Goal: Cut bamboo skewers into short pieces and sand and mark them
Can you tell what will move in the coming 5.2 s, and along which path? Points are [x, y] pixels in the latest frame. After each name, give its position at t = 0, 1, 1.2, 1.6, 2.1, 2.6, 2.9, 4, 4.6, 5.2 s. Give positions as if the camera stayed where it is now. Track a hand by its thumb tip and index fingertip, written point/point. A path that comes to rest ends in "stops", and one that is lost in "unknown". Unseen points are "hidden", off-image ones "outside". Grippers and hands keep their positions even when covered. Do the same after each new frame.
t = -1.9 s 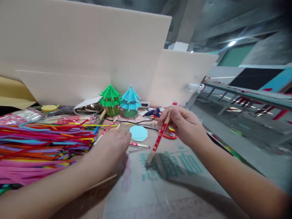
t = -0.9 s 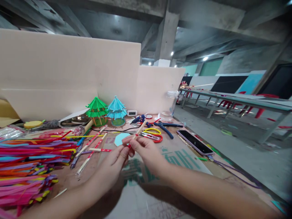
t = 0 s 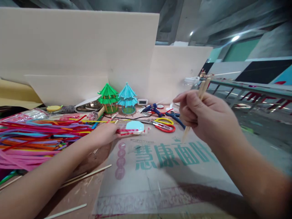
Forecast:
bundle of bamboo sticks: [196, 109] [179, 128] [168, 140] [216, 100] [198, 110] [183, 117] [179, 126] [210, 103] [203, 108] [183, 121]
red and clear plastic wrappers: [129, 131] [147, 129] [146, 129] [136, 118] [120, 128] [138, 115] [145, 128] [128, 113] [114, 125] [140, 125]
left hand: [121, 135]/[119, 135] [143, 138]/[137, 151] [146, 137]/[139, 151] [128, 122]/[123, 130] [114, 130]/[110, 129] [132, 123]/[129, 131] [140, 137]/[137, 144] [120, 122]/[121, 127] [108, 128]/[105, 125] [140, 136]/[135, 144]
right hand: [186, 93]/[176, 102] [174, 106]/[163, 115] [160, 118]/[148, 125] [236, 65]/[209, 90] [196, 81]/[185, 89] [173, 98]/[164, 103] [163, 112]/[168, 128] [218, 73]/[197, 91] [193, 85]/[185, 90] [178, 96]/[164, 107]

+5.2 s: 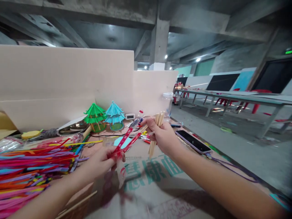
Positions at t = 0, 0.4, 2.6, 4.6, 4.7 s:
bundle of bamboo sticks: [156, 134] [154, 140] [136, 145] [126, 151] [126, 151]
red and clear plastic wrappers: [124, 142] [124, 145] [102, 124] hidden [189, 216]
left hand: [124, 153]/[121, 162] [122, 157]/[120, 164] [104, 141]/[105, 139] [119, 140]/[117, 137] [122, 140]/[120, 136]
right hand: [148, 115]/[141, 123] [146, 120]/[140, 129] [146, 123]/[145, 130] [162, 187]/[154, 182] [137, 155]/[130, 144]

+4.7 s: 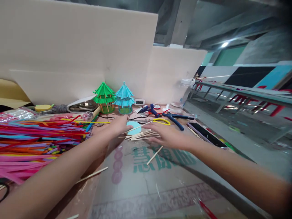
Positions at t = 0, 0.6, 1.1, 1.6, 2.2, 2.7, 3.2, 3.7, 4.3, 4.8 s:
bundle of bamboo sticks: [142, 135] [142, 135] [142, 135] [137, 136] [133, 134] [133, 136] [134, 135] [132, 136] [137, 134] [132, 131]
red and clear plastic wrappers: [206, 209] [208, 218] hidden hidden hidden hidden hidden hidden hidden hidden
light blue octagon: [134, 128] [135, 128] [129, 127] [120, 123] [120, 123] [120, 123] [120, 123] [122, 123] [110, 118] [110, 118]
left hand: [131, 124]/[130, 120] [133, 128]/[132, 121] [127, 119]/[126, 116] unknown
right hand: [149, 141]/[142, 129] [175, 182]/[170, 169] unknown

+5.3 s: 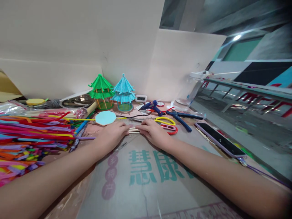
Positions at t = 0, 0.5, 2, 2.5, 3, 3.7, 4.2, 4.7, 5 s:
dark blue pipe cutter: [182, 117] [182, 117] [182, 117] [182, 117] [183, 117] [216, 72] [155, 119] [152, 135] [153, 137]
bundle of bamboo sticks: [134, 130] [135, 129] [142, 129] stops
bamboo stick: hidden hidden [123, 113] [117, 134] [120, 139] [124, 111] [131, 121] [138, 129] [142, 135]
left hand: [129, 132]/[132, 129] [127, 129]/[127, 130] [128, 110]/[131, 118] [130, 111]/[130, 115] [134, 117]/[135, 118] [129, 109]/[132, 117] [133, 124]/[139, 126] unknown
right hand: [140, 131]/[135, 127] [143, 127]/[143, 128] unknown

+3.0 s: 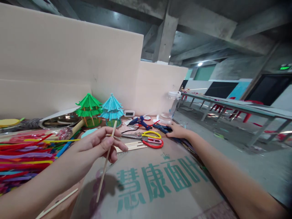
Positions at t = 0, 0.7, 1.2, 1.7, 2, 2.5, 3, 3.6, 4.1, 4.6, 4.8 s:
dark blue pipe cutter: [166, 130] [177, 99] [127, 144] [127, 158] [128, 159] [129, 158] [127, 164] [121, 155] [130, 145] [131, 141] [134, 133]
bamboo stick: [107, 159] [106, 132] [114, 141] [121, 149] [125, 155] [127, 155] [121, 163] [113, 159] [120, 146] [114, 148] [113, 140]
left hand: [119, 138]/[121, 137] [115, 131]/[118, 137] [119, 144]/[125, 145] unknown
right hand: [167, 136]/[164, 125] [171, 110]/[166, 100] [146, 147]/[135, 127] [148, 154]/[132, 134] [147, 156]/[132, 136] [148, 158]/[134, 141] [145, 161]/[133, 147] [144, 147]/[139, 134] [148, 141]/[144, 135] [147, 140]/[148, 140] [144, 138]/[146, 134]

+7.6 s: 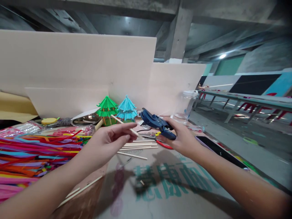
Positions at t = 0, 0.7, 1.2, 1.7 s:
dark blue pipe cutter: [158, 123] [151, 134] [151, 141] [152, 140]
bamboo stick: [127, 127] [134, 131] [140, 142] [142, 141]
left hand: [133, 136]/[138, 128] [129, 138]/[133, 142] [131, 147]/[135, 155] [132, 147]/[134, 156]
right hand: [156, 136]/[157, 122] [162, 138]/[157, 119] [164, 140]/[160, 128] [164, 140]/[161, 133]

